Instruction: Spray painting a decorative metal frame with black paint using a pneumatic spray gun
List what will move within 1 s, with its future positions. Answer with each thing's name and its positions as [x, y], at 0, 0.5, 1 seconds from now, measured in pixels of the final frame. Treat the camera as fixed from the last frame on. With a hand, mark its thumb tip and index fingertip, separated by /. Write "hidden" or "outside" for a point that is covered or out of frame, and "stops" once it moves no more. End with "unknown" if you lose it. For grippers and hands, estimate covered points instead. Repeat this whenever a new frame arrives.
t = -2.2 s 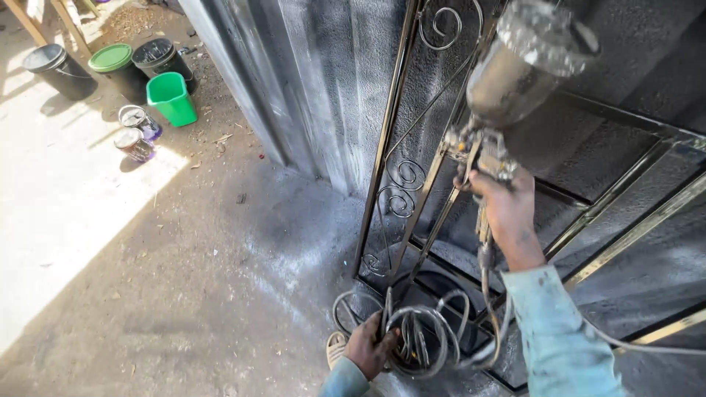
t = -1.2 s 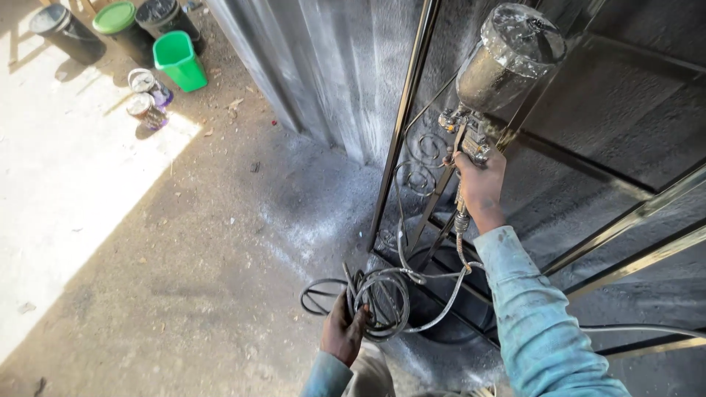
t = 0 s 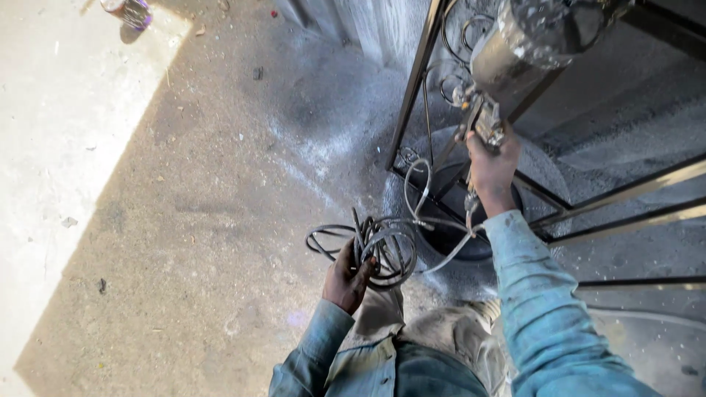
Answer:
metal spray gun with paint cup: [496, 94] [456, 136] [440, 157]
left hand: [375, 257]/[362, 235] [374, 271]/[362, 245] [374, 276]/[366, 251]
right hand: [465, 129]/[482, 112] [445, 172]/[447, 160] [434, 188]/[438, 182]

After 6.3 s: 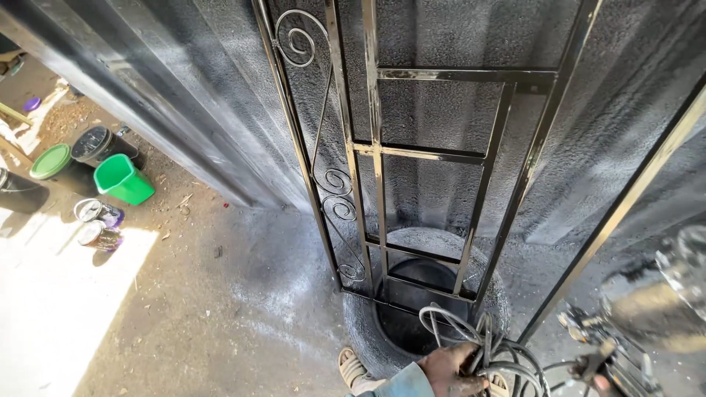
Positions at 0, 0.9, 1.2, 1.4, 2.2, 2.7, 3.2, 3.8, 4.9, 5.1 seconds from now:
metal spray gun with paint cup: [629, 331] [485, 120] [468, 140] [475, 127] [491, 55] outside outside [463, 142] [428, 247] [434, 253]
coiled grey air hose: [491, 358] [397, 317] [405, 322] [409, 321] [394, 304] [393, 286] [396, 265] [402, 295] [385, 319] [387, 321]
left hand: [487, 382]/[488, 346] [390, 320]/[384, 309] [397, 324]/[389, 316] [397, 323]/[392, 311] [381, 311]/[373, 297] [380, 293]/[373, 286] [384, 272]/[379, 266] [394, 299]/[390, 290] [380, 330]/[378, 319] [370, 333]/[362, 317]
right hand: [605, 385]/[605, 359] [464, 175]/[465, 152] [455, 188]/[456, 177] [462, 178]/[463, 164] [467, 115]/[472, 103] [470, 47]/[475, 40] [474, 15]/[482, 0] [451, 183]/[450, 176] [420, 287]/[428, 277] [424, 285]/[433, 274]

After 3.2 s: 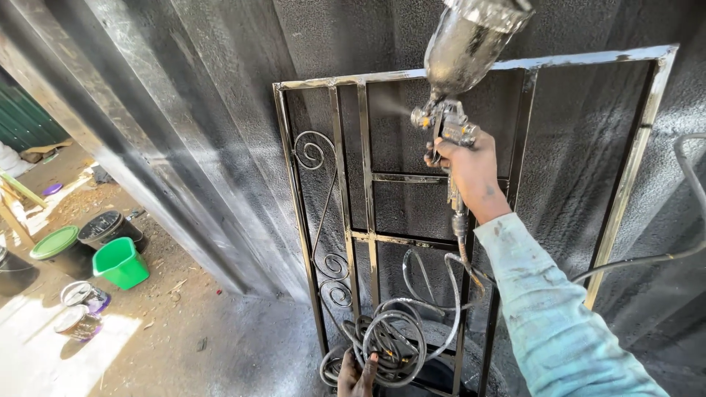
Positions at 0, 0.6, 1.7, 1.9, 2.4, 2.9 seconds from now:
metal spray gun with paint cup: [450, 97] [436, 230] [418, 331] [424, 338] [470, 313] [496, 315]
coiled grey air hose: [386, 346] [391, 378] outside outside [407, 378] [420, 371]
left hand: [374, 353]/[369, 348] [383, 382]/[380, 372] outside outside [393, 393]/[394, 386] [409, 381]/[408, 383]
right hand: [433, 143]/[438, 134] [429, 263]/[428, 257] [411, 374]/[420, 364] [416, 372]/[424, 360] [461, 353]/[466, 347] [481, 355]/[491, 345]

